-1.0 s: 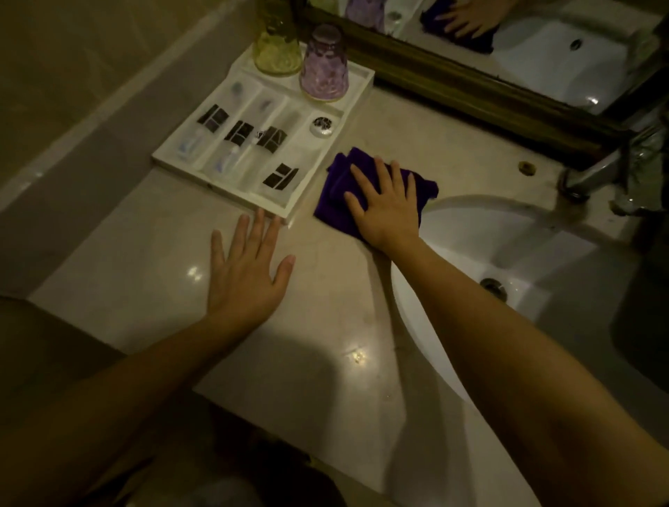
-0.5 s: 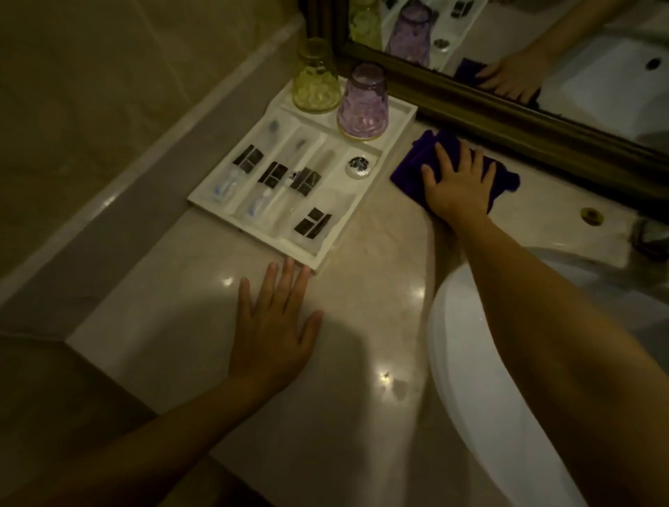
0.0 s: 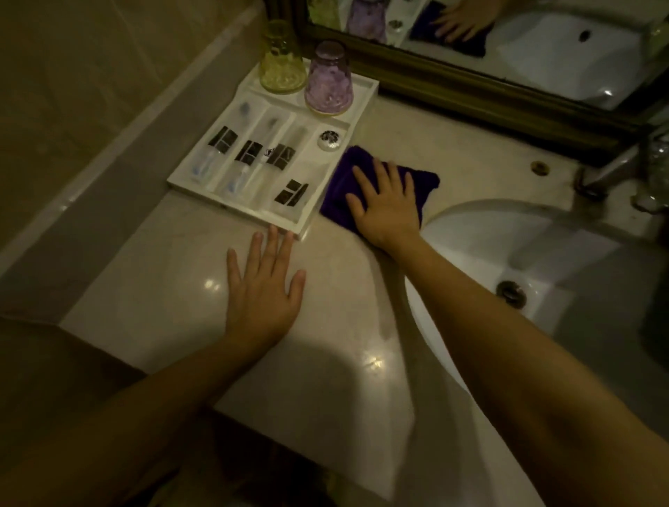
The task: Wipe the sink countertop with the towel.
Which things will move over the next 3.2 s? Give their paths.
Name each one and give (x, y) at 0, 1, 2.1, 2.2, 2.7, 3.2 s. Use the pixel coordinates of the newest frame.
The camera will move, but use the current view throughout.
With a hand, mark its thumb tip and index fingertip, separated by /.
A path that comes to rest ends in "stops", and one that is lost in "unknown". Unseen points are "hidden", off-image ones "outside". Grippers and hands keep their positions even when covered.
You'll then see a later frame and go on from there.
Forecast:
purple towel: (374, 194) (336, 386) (370, 245) (370, 246) (458, 266) outside
left hand: (300, 270)/(285, 231) (280, 288)/(278, 249) (364, 259)/(372, 223) (367, 254)/(376, 215) (469, 246)/(476, 227) outside
right hand: (350, 195)/(358, 166) (299, 383)/(322, 333) (373, 267)/(389, 233) (379, 260)/(390, 232) (484, 264)/(495, 242) outside

